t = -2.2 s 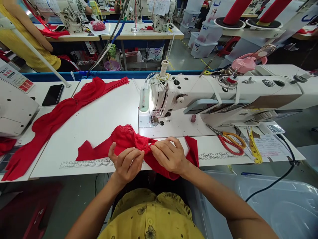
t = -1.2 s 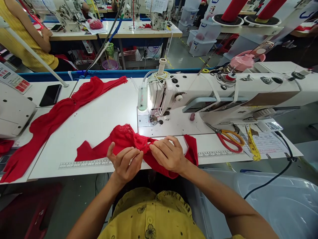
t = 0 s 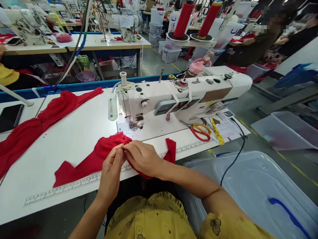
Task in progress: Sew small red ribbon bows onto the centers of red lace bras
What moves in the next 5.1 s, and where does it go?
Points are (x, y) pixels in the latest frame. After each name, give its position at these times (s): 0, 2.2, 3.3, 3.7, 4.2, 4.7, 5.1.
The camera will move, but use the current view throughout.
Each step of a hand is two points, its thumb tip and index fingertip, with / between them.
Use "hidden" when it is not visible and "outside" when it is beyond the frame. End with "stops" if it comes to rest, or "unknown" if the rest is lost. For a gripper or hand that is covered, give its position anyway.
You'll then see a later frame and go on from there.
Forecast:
red lace bra: (118, 145) (105, 156) (110, 154) (111, 153) (112, 151) stops
left hand: (122, 150)/(126, 147) (108, 152)/(100, 144) (117, 153)/(109, 145) (118, 152)/(110, 145) (118, 152)/(112, 146) (120, 153)/(114, 146) (120, 153)/(115, 147)
right hand: (127, 152)/(125, 150) (153, 113)/(153, 114) (126, 156)/(128, 161) (127, 156)/(129, 158) (128, 155)/(131, 157) (130, 155)/(132, 158) (130, 156)/(134, 162)

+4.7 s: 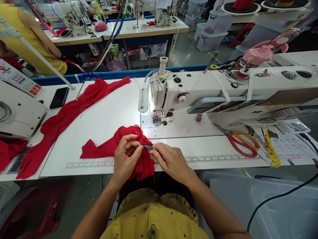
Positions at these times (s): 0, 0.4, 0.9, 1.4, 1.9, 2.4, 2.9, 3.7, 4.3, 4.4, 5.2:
pink-handled thread snips: (154, 150) (156, 151) (157, 152) (157, 151) (161, 152) (155, 148) (163, 143) (154, 152) (157, 152) (157, 152) (162, 151)
right hand: (152, 151)/(153, 154) (153, 152)/(155, 158) (153, 151)/(155, 159) (153, 153)/(157, 158) (153, 155)/(154, 152) (152, 149)/(149, 150) (152, 149)/(153, 141) (150, 153)/(155, 159) (151, 151)/(158, 159) (152, 151)/(157, 159) (152, 154)/(154, 151)

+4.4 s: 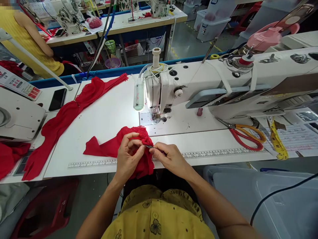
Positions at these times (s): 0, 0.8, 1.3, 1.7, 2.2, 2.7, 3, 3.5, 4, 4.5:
red lace bra: (137, 141) (139, 141) (139, 142) (138, 141) (138, 142) (139, 142) (139, 142) (140, 142) (141, 142) (144, 148)
pink-handled thread snips: (157, 149) (162, 149) (157, 143) (159, 153) (157, 150) (157, 150) (158, 150) (159, 148) (169, 146) (167, 149)
left hand: (144, 145)/(139, 135) (145, 144)/(138, 134) (148, 149)/(145, 136) (144, 144)/(137, 133) (145, 146)/(139, 134) (146, 147)/(141, 135) (146, 146)/(141, 135) (148, 151)/(146, 136) (146, 143)/(136, 130) (151, 147)/(152, 135)
right hand: (150, 149)/(157, 157) (151, 152)/(153, 149) (150, 146)/(153, 150) (154, 155)/(156, 155) (153, 151)/(157, 157) (152, 150)/(158, 158) (153, 150)/(160, 159) (155, 149)/(151, 150) (162, 144)/(160, 151) (158, 151)/(157, 151)

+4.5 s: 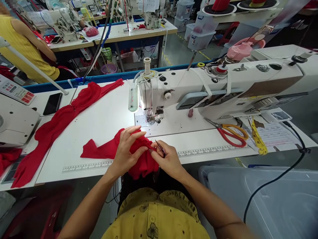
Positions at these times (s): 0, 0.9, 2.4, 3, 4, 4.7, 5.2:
red lace bra: (139, 147) (129, 149) (147, 142) (148, 140) stops
pink-handled thread snips: (161, 148) (180, 127) stops
left hand: (146, 146)/(146, 135) (141, 128)/(143, 128) (148, 147)/(151, 138) (150, 146)/(152, 135) (145, 142)/(149, 136) stops
right hand: (153, 151)/(152, 150) (129, 170)/(134, 166) (154, 141)/(152, 137) (157, 134)/(150, 133) (155, 139)/(150, 136) (156, 137)/(153, 134) (154, 140)/(152, 134)

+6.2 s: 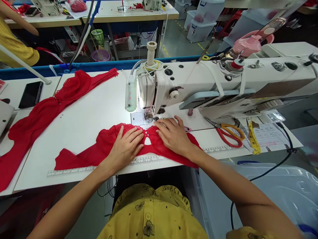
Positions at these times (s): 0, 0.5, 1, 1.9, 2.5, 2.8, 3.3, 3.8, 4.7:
red lace bra: (144, 139) (137, 142) (126, 153) (127, 154) stops
left hand: (142, 144)/(146, 135) (142, 136)/(145, 140) (133, 146)/(133, 143) (133, 143)/(139, 147) (137, 150)/(137, 147) (135, 149)/(136, 149) (136, 151)/(136, 149) (137, 153)/(137, 151) (135, 152)/(137, 147)
right hand: (158, 131)/(154, 125) (147, 148)/(146, 148) (145, 148)/(139, 148) (137, 144)/(139, 148) (140, 142)/(142, 148) (141, 142)/(141, 147) (139, 156)/(140, 153) (139, 153)/(141, 157) (143, 153)/(140, 157)

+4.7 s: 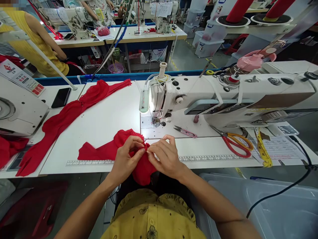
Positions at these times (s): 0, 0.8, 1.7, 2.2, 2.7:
red lace bra: (138, 149) (132, 149) (122, 139) (129, 139) (130, 140)
left hand: (144, 148)/(146, 144) (133, 135)/(135, 138) (144, 124)/(144, 126) (151, 129)/(148, 122) (150, 130)/(148, 129)
right hand: (151, 150)/(148, 154) (145, 140)/(145, 145) (142, 135)/(147, 140) (159, 132)/(152, 129) (161, 130)/(155, 128)

